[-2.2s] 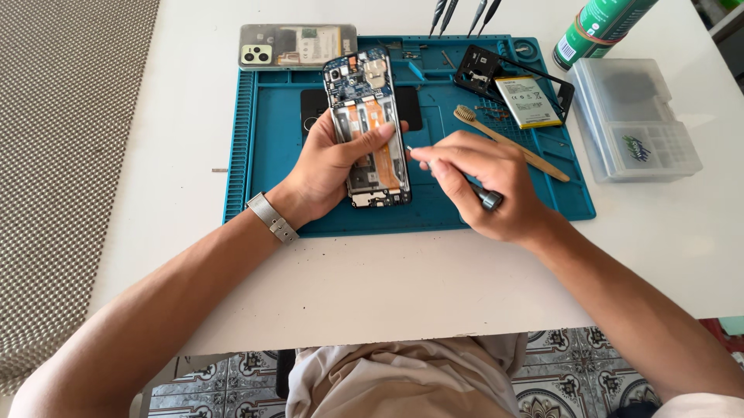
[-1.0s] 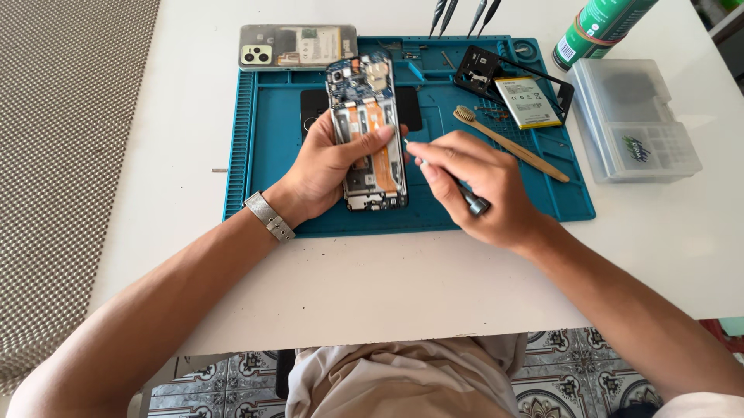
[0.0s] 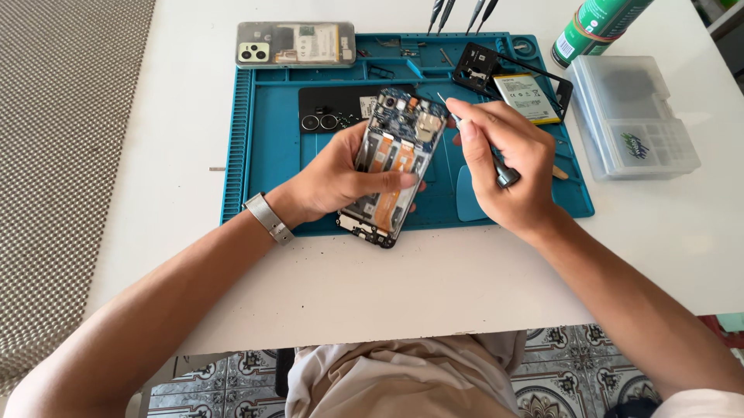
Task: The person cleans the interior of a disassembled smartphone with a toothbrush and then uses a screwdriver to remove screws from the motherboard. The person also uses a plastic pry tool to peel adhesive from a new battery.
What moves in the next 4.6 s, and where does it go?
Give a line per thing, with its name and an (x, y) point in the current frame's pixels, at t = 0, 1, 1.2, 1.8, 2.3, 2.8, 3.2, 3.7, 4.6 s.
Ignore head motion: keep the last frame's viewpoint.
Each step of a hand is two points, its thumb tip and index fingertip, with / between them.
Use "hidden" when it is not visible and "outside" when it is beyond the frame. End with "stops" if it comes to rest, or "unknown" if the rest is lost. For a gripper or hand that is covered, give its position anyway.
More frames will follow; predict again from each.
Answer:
opened smartphone with exposed circuit board: (391, 166) (374, 124) (353, 116) (371, 149) (383, 154) (385, 154) (384, 151) (390, 159) (396, 163)
dark gray precision screwdriver: (486, 151) (472, 148) (503, 121) (482, 135) (515, 113) (507, 129) (498, 141) (463, 129) (501, 171)
bamboo toothbrush: (557, 171) (557, 171) (557, 171) (475, 128) (467, 102) (462, 120) (460, 126) (457, 137) (453, 157)
left hand: (410, 183)/(409, 153) (399, 140)/(393, 130) (375, 113)/(368, 94) (390, 138)/(383, 131) (407, 165)/(399, 140) (409, 166)/(400, 137) (410, 165)/(399, 134) (413, 183)/(406, 154) (416, 209)/(412, 163)
right hand: (466, 121)/(452, 102) (446, 134)/(450, 117) (499, 112)/(507, 110) (489, 141)/(492, 132) (482, 110)/(486, 118) (478, 123)/(490, 134) (472, 130)/(493, 144) (453, 135)/(469, 133) (471, 146)/(466, 137)

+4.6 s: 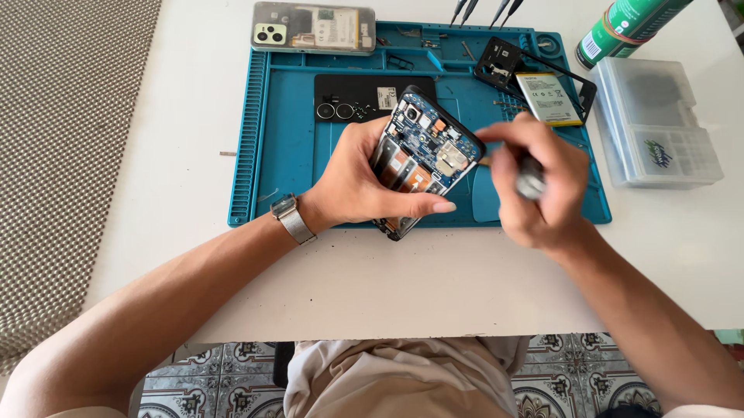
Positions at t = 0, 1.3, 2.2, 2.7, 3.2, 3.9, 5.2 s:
opened smartphone with exposed circuit board: (418, 163) (430, 169) (398, 122) (408, 122) (388, 122) (404, 147) (389, 112)
dark gray precision screwdriver: (528, 176) (565, 190) (497, 149) (517, 140) (498, 176) (513, 172) (509, 167)
bamboo toothbrush: (486, 161) hidden (459, 164) (485, 118) (453, 173) (470, 150) (471, 172)
left hand: (437, 211)/(435, 163) (446, 221)/(445, 170) (401, 119)/(397, 107) (405, 129)/(402, 100) (391, 103)/(399, 108) (415, 138)/(418, 123) (381, 113)/(383, 92)
right hand: (499, 149)/(493, 139) (522, 143)/(519, 170) (460, 155)/(466, 130) (488, 124)/(488, 115) (449, 170)/(454, 172) (458, 151)/(467, 153) (450, 170)/(472, 173)

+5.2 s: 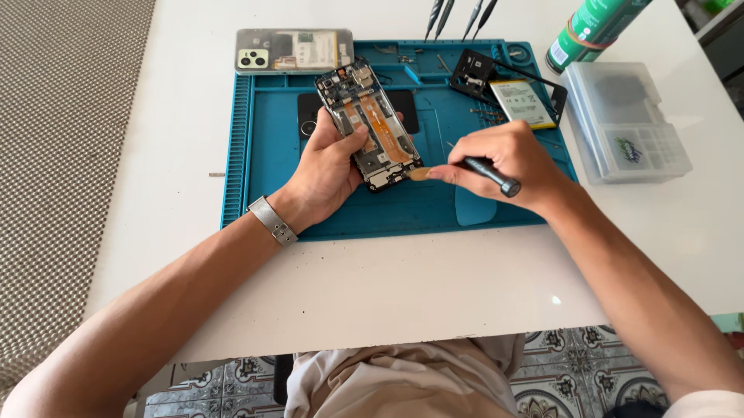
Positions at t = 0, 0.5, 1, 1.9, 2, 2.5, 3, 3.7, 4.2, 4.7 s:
opened smartphone with exposed circuit board: (369, 125) (368, 129) (382, 131) (391, 142) (388, 140) (387, 154) (385, 183) (392, 185) stops
dark gray precision screwdriver: (484, 170) (488, 173) (485, 156) (435, 192) (440, 191) (451, 195) (458, 179) (461, 175) (452, 196) (442, 200)
bamboo toothbrush: (432, 173) (457, 165) (472, 153) (495, 151) stops
left hand: (361, 126)/(361, 107) (357, 123)/(366, 103) (366, 117)/(375, 108) (376, 117)/(400, 99) (379, 115)/(400, 98) (370, 124)/(370, 113) (361, 157)/(365, 127) (319, 127)/(315, 106) (385, 214)/(373, 193) (385, 193)/(377, 182)
right hand: (429, 176)/(450, 178) (441, 180)/(471, 163) (459, 166)/(472, 138) (408, 199)/(419, 173) (415, 191)/(424, 179) (413, 210)/(428, 148) (421, 223)/(429, 153) (422, 215)/(427, 148) (429, 213)/(423, 197) (442, 206)/(430, 195)

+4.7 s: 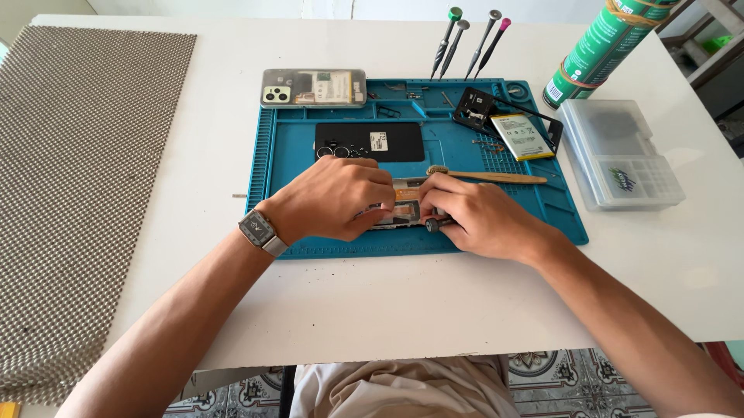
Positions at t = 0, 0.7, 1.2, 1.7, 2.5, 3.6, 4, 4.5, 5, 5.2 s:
dark gray precision screwdriver: (442, 222) (443, 222) (450, 216) (450, 221) (449, 221) (477, 168) stops
left hand: (389, 215)/(381, 205) (377, 205)/(377, 209) (386, 236)/(377, 225) (373, 247)/(372, 223) (370, 251)/(362, 216) (374, 237)/(382, 176) (376, 242)/(365, 188) (367, 226)/(365, 202) (372, 214)/(366, 197) (380, 214)/(371, 197)
right hand: (443, 228)/(431, 217) (443, 229)/(431, 218) (433, 233)/(429, 221) (429, 242)/(429, 228) (428, 242)/(430, 227) (469, 172)/(465, 160) (467, 175)/(462, 160) stops

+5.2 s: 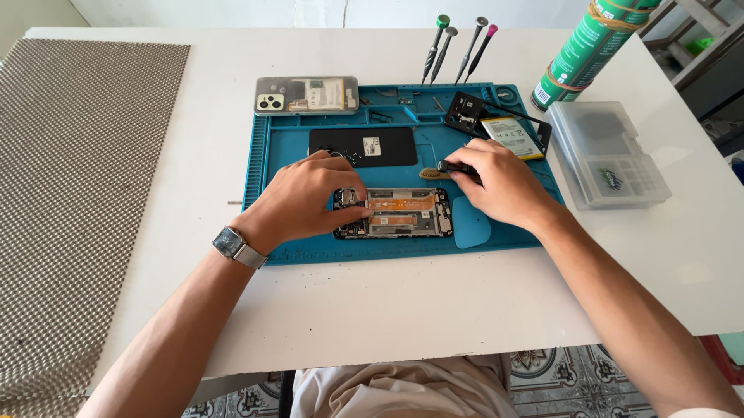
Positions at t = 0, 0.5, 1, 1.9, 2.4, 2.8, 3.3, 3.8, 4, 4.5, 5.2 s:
bamboo toothbrush: (445, 175) (445, 175) (450, 177) (563, 97) (472, 142) (477, 141) (484, 151) stops
white battery with yellow edges: (513, 138) (513, 138) (513, 138) (519, 89) (403, 165) (408, 169) (374, 166) (402, 188) (408, 197) stops
blue plastic pry card: (471, 223) (471, 223) (471, 223) (471, 223) (471, 223) (471, 223) (468, 221) (478, 162) (458, 183) (449, 194) (445, 193)
left hand: (371, 216)/(361, 200) (345, 245)/(343, 164) (322, 178)/(310, 146) (352, 171)/(340, 147) (389, 176)/(395, 169) (389, 183)/(397, 173) (384, 174)/(383, 148) (403, 195)/(410, 140) (407, 205)/(422, 168) (406, 207)/(424, 177) (403, 210)/(416, 171)
right hand: (453, 179)/(449, 165) (457, 172)/(454, 159) (450, 179)/(455, 173) (542, 90)/(539, 113) (457, 144)/(449, 147) (464, 155)/(476, 116) (461, 248)/(467, 199) (464, 155)/(469, 154) (436, 176)/(446, 170) (431, 193)/(443, 189) (426, 192)/(443, 189)

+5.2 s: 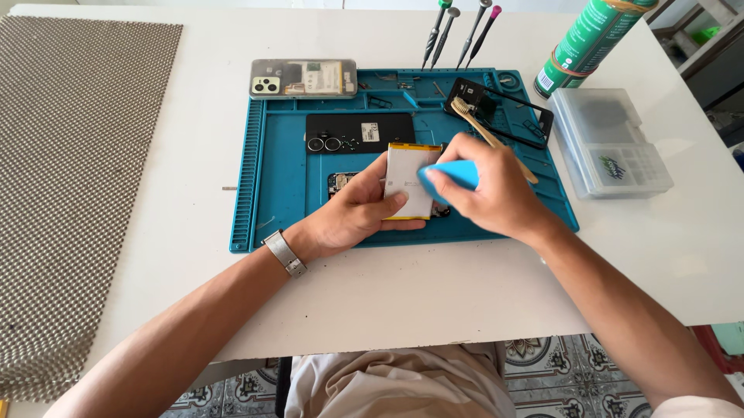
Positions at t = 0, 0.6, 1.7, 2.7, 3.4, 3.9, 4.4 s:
white battery with yellow edges: (410, 181) (413, 183) (413, 194) stops
left hand: (406, 195)/(419, 156) (408, 201)/(424, 158) (410, 198)/(431, 171) (413, 201)/(431, 177) stops
right hand: (429, 178)/(446, 175) (430, 177)/(447, 171) (433, 169)/(452, 177) (434, 168)/(461, 182) stops

